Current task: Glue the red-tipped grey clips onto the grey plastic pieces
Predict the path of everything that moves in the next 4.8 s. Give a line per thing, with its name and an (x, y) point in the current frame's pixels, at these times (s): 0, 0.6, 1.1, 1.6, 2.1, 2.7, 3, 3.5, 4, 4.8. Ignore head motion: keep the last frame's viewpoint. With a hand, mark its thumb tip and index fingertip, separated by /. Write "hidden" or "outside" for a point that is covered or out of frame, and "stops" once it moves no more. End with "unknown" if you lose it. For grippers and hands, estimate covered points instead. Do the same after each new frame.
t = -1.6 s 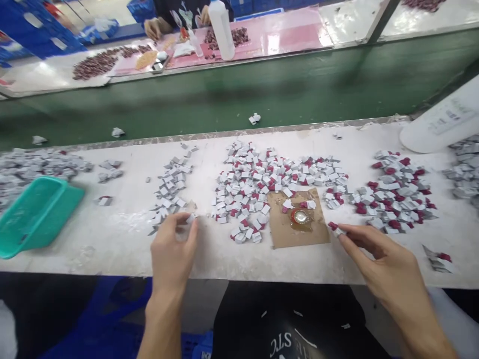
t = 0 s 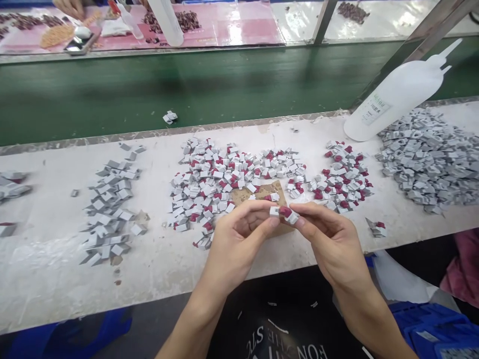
grey plastic piece: (275, 210) (280, 190) (247, 102) (232, 104) (105, 126) stops
red-tipped grey clip: (289, 214) (287, 199) (249, 103) (235, 104) (121, 121) stops
red-tipped grey clip: hidden hidden (287, 194) hidden hidden (284, 187) (269, 180) (299, 186) (299, 187) (302, 217)
left hand: (285, 215)/(283, 210) (281, 209)/(286, 208) (249, 104)/(246, 107) (238, 112)/(232, 105) (216, 202)/(225, 190) (231, 193)/(249, 188) (238, 186)/(244, 187) (241, 177)/(245, 176) (202, 188)/(205, 175) (131, 231)/(131, 230)
right hand: (291, 217)/(289, 208) (286, 208)/(277, 198) (289, 191)/(281, 190) (276, 193)/(263, 189) (277, 201)/(263, 198) (289, 190)/(278, 188) (278, 181)/(268, 180) (306, 186)/(298, 185) (296, 198)/(297, 187) (302, 220)/(300, 218)

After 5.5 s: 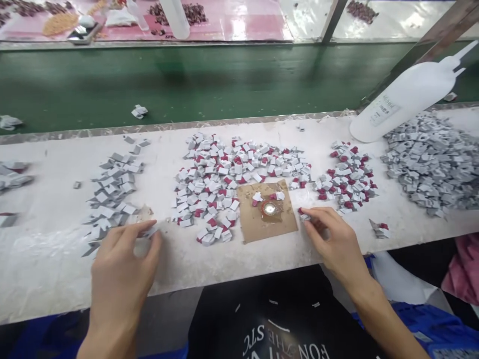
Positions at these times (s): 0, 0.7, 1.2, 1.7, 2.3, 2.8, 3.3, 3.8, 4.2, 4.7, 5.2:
red-tipped grey clip: (303, 213) (304, 211) (281, 210) (278, 212) (293, 208) (288, 213) (262, 139) (201, 119) (121, 93) stops
grey plastic piece: (148, 232) (153, 232) (156, 231) (229, 213) (277, 205) (277, 210) (258, 141) (197, 122) (117, 95) stops
red-tipped grey clip: hidden (343, 104) (343, 104) (343, 104) (343, 104) (343, 104) (343, 104) (289, 91) (301, 71) (258, 236) (305, 228)
right hand: (306, 221)/(299, 213) (308, 216)/(301, 209) (289, 214)/(280, 209) (286, 217)/(277, 212) (296, 210)/(294, 199) (288, 216)/(283, 204) (290, 140)/(284, 124) (280, 105)/(277, 100) (289, 116)/(287, 122) (275, 239)/(271, 224) (314, 234)/(310, 227)

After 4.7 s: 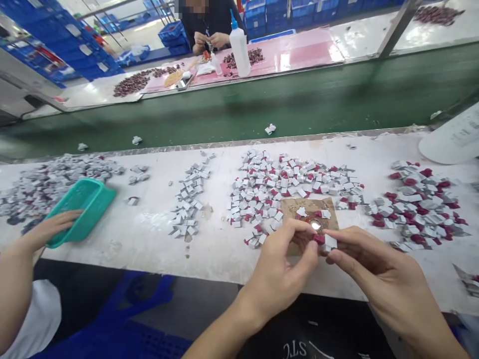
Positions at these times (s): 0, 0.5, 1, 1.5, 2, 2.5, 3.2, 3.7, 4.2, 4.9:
red-tipped grey clip: (323, 241) (359, 249) (338, 232) (323, 227) (351, 223) (369, 221) (376, 214) (346, 152) (321, 114) (287, 126)
grey plastic piece: hidden (199, 210) (229, 226) (229, 230) (266, 223) (343, 215) (354, 211) (334, 156) (317, 117) (284, 128)
red-tipped grey clip: (436, 115) (436, 115) (436, 115) (436, 115) (436, 115) (436, 115) (436, 115) (334, 120) (378, 162) (370, 233)
left hand: (320, 241)/(321, 242) (202, 207)/(200, 202) (225, 227)/(223, 226) (231, 233)/(226, 229) (262, 228)/(257, 218) (335, 220)/(336, 214) (342, 224)/(345, 218) (316, 167)/(313, 165) (322, 109)/(313, 110) (222, 191)/(225, 182)
right hand: (326, 251)/(322, 236) (367, 259)/(362, 251) (345, 242)/(337, 236) (333, 237)/(324, 233) (347, 229)/(343, 221) (355, 226)/(351, 217) (347, 226)/(342, 219) (321, 118)/(325, 113) (363, 167)/(354, 167) (376, 243)/(368, 235)

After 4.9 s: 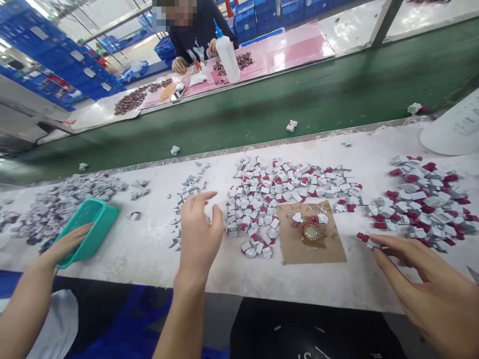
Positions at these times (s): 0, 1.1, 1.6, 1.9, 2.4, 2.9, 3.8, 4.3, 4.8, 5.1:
red-tipped grey clip: (367, 240) (321, 242) (359, 243) (363, 245) (366, 245) (340, 171) (329, 116) (248, 124) stops
grey plastic piece: hidden (244, 236) (339, 240) (349, 239) (345, 238) (333, 173) (268, 139) (245, 127) stops
red-tipped grey clip: (415, 109) (415, 109) (415, 109) (415, 109) (415, 109) (325, 120) (373, 236) (356, 245) (348, 243) (337, 238)
left hand: (214, 204)/(217, 194) (254, 235)/(248, 227) (332, 231)/(329, 224) (336, 232)/(331, 224) (328, 234)/(329, 229) (320, 185)/(316, 180) (328, 119)/(319, 116) (219, 187)/(221, 185) (200, 205)/(201, 203) (221, 226)/(218, 225)
right hand: (375, 250)/(367, 240) (332, 240)/(321, 235) (349, 234)/(347, 225) (343, 236)/(339, 225) (332, 238)/(323, 230) (311, 116)/(317, 110) (377, 246)/(369, 238) (363, 258)/(357, 244) (355, 254)/(351, 242) (343, 244)/(338, 237)

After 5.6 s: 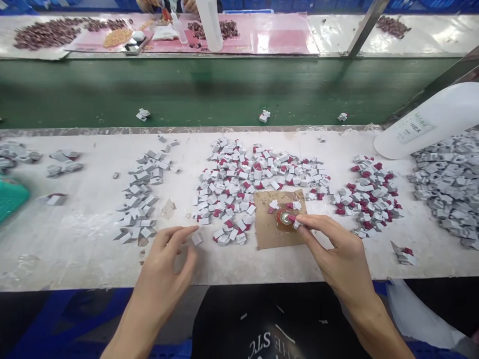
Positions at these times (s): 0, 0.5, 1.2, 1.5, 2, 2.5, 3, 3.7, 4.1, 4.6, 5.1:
red-tipped grey clip: (293, 221) (303, 222) (327, 225) (333, 222) (301, 157) (306, 109) (315, 109) (247, 120) stops
grey plastic piece: (196, 238) (227, 238) (312, 220) (317, 219) (295, 160) (304, 110) (311, 110) (244, 122) stops
red-tipped grey clip: (342, 117) (342, 117) (342, 117) (342, 117) (300, 112) (342, 141) (346, 217) (326, 222) (297, 222) (289, 225) (292, 221)
grey plastic piece: hidden hidden hidden hidden hidden hidden hidden hidden hidden (143, 228) (180, 219)
left hand: (194, 244)/(199, 232) (229, 241)/(227, 234) (305, 224)/(306, 219) (305, 228)/(308, 223) (288, 172)/(282, 169) (307, 109)/(300, 108) (312, 110)/(302, 106) (215, 203)/(208, 195) (167, 218)/(146, 210) (155, 223)/(142, 217) (182, 221)/(179, 219)
right hand: (303, 227)/(293, 223) (305, 224)/(301, 218) (313, 227)/(307, 218) (308, 226)/(301, 220) (293, 115)/(290, 108) (330, 148)/(326, 142) (327, 229)/(316, 226) (316, 225)/(309, 219) (303, 227)/(296, 221) (299, 231)/(294, 224) (301, 226)/(293, 222)

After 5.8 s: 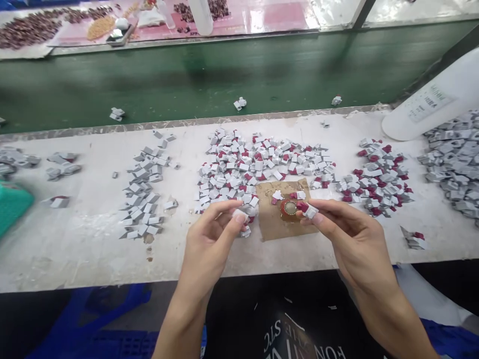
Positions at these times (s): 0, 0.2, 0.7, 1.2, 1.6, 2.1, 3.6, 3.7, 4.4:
red-tipped grey clip: (308, 209) (315, 209) (329, 204) (332, 205) (333, 208) (319, 190) (279, 90) stops
grey plastic piece: (240, 214) (267, 211) (301, 202) (306, 202) (314, 204) (299, 194) (276, 94) stops
red-tipped grey clip: (337, 100) (337, 100) (337, 100) (337, 100) (337, 100) (337, 100) (329, 213) (329, 212) (298, 211)
left hand: (243, 211)/(243, 206) (273, 207)/(268, 209) (302, 200)/(301, 199) (306, 205)/(303, 202) (314, 210)/(314, 208) (303, 198)/(306, 196) (249, 134)/(250, 128) (209, 150)/(210, 147) (177, 163)/(176, 159)
right hand: (310, 213)/(311, 202) (315, 211)/(316, 200) (321, 207)/(322, 199) (320, 208)/(322, 201) (315, 215)/(313, 207) (309, 201)/(300, 196) (332, 218)/(328, 217) (331, 218)/(327, 215) (303, 215)/(295, 210)

